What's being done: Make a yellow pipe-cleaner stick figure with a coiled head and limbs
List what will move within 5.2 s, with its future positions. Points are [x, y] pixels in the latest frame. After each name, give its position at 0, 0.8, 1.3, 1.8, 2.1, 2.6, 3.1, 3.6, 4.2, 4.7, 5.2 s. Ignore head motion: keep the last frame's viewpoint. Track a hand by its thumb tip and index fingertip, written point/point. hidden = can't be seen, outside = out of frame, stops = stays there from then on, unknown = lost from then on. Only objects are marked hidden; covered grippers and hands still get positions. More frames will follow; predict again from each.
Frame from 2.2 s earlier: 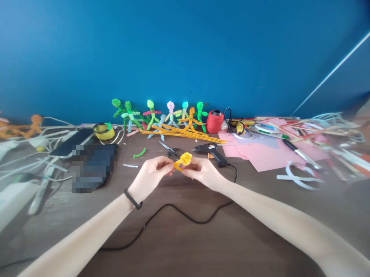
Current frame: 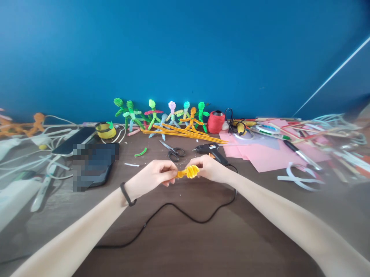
yellow pipe-cleaner figure with coiled head: [183, 173] [180, 171] [178, 161] [185, 184] [184, 183] [179, 166] [180, 165] [184, 185] [179, 169] [178, 162] [181, 171]
left hand: [180, 173]/[177, 179] [176, 172]/[175, 178] [175, 163]/[173, 169] [183, 183]/[180, 187] [179, 182]/[176, 187] [175, 168]/[172, 173] [176, 167]/[173, 172] [180, 184]/[177, 188] [173, 171]/[171, 177] [175, 164]/[172, 170] [177, 173]/[172, 176]

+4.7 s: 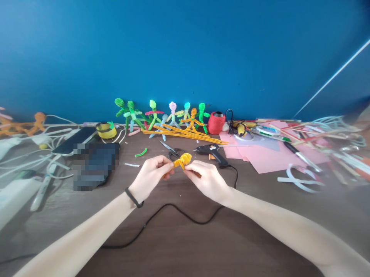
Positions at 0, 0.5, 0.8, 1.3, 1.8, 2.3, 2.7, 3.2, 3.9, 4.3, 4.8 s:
yellow pipe-cleaner figure with coiled head: [179, 162] [182, 172] [183, 187] [182, 178] [177, 161] [183, 178] [186, 188] [179, 167] [182, 178] [188, 196] [187, 185]
left hand: [176, 164]/[172, 171] [178, 173]/[173, 176] [180, 186]/[176, 190] [180, 178]/[175, 183] [174, 164]/[171, 169] [180, 178]/[173, 181] [183, 188]/[179, 191] [179, 169]/[174, 174] [180, 178]/[173, 182] [186, 195]/[181, 199] [183, 185]/[179, 189]
right hand: [187, 171]/[184, 175] [187, 175]/[185, 176] [186, 178]/[183, 180] [186, 175]/[181, 177] [185, 170]/[188, 168] [188, 176]/[187, 177] [184, 174]/[190, 174] [185, 172]/[187, 176] [187, 186]/[187, 182] [187, 190]/[187, 189] [183, 182]/[185, 182]

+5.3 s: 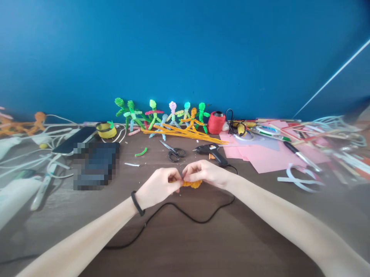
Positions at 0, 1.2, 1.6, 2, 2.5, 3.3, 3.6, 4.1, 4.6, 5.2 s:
yellow pipe-cleaner figure with coiled head: [188, 184] [186, 181] [186, 181] [185, 182] [185, 174] [185, 174] [185, 176] [183, 175] [186, 175] [184, 171]
left hand: [183, 183]/[181, 187] [182, 181]/[179, 187] [182, 181]/[178, 188] [182, 182]/[180, 189] [184, 174]/[179, 179] [183, 173]/[182, 178] [182, 178]/[180, 182] [180, 178]/[180, 181] [181, 180]/[178, 181] [182, 175]/[182, 182]
right hand: [186, 182]/[187, 180] [186, 184]/[186, 185] [186, 184]/[186, 185] [187, 183]/[186, 185] [187, 175]/[185, 173] [186, 177]/[184, 174] [185, 179]/[184, 177] [185, 178]/[184, 175] [185, 180]/[183, 178] [187, 172]/[183, 170]

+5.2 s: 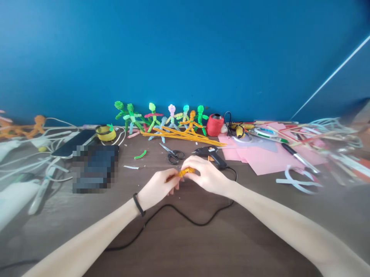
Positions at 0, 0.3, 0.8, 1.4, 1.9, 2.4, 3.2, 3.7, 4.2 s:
yellow pipe-cleaner figure with coiled head: [183, 173] [176, 168] [180, 174] [182, 178] stops
left hand: [181, 178]/[181, 184] [179, 172]/[184, 170] [186, 177]/[190, 177] [188, 179]/[191, 183] [190, 182]/[192, 184] [190, 183]/[191, 184] [188, 181]/[191, 182] [188, 181]/[192, 182] [189, 183]/[193, 185]
right hand: [186, 174]/[182, 173] [187, 165]/[184, 155] [182, 173]/[177, 171] [184, 173]/[178, 173] [186, 168]/[178, 174] [186, 168]/[180, 173] [187, 170]/[178, 172] [184, 175]/[178, 175] [184, 175]/[178, 176]

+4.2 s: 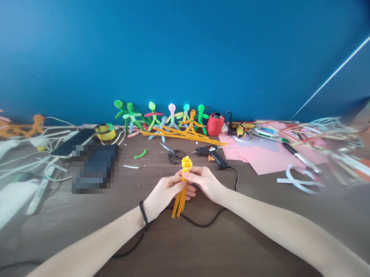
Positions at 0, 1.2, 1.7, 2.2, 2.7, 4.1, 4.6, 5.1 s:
yellow pipe-cleaner figure with coiled head: [184, 179] [185, 176] [185, 174] [184, 174] [184, 176] [174, 163] stops
left hand: [190, 183]/[194, 185] [187, 181]/[190, 185] [187, 177]/[190, 182] [184, 177]/[187, 181] [187, 179]/[188, 182] [170, 176]/[176, 170] [172, 180]/[180, 175] [174, 181]/[183, 177]
right hand: [185, 175]/[179, 176] [189, 173]/[184, 176] [190, 170]/[183, 170] [189, 167]/[181, 170] [188, 171]/[184, 172] [177, 161]/[180, 165] [178, 154]/[181, 159] [197, 141]/[195, 138]

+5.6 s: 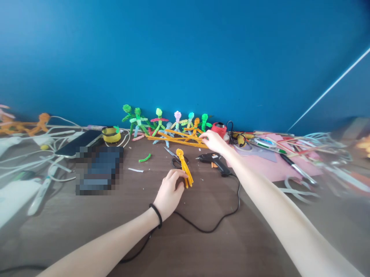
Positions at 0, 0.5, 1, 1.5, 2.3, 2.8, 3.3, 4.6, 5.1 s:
yellow pipe-cleaner figure with coiled head: [184, 167] [184, 167] [184, 167] [185, 166] [189, 153] [193, 161] stops
black-handled scissors: [175, 158] [175, 158] [175, 158] [175, 158] [175, 160] [172, 156] [199, 158] [196, 173] [197, 174]
long straight yellow pipe cleaner: [186, 133] [192, 126] [160, 168] [170, 172] [170, 172] [167, 171] [155, 166] [166, 163] [168, 164]
left hand: [180, 184]/[188, 180] [179, 180]/[185, 176] [173, 169]/[174, 168] [172, 172]/[172, 172] [172, 172]/[172, 173] [174, 173]/[172, 172] [170, 165]/[166, 165] [174, 164]/[173, 163] [175, 165]/[175, 164]
right hand: [204, 139]/[198, 139] [207, 131]/[201, 130] [180, 166]/[175, 167] [184, 176]/[182, 169] [185, 162]/[183, 161] [176, 160]/[172, 155] [195, 169]/[196, 156] [193, 181]/[191, 179] [192, 182]/[193, 182]

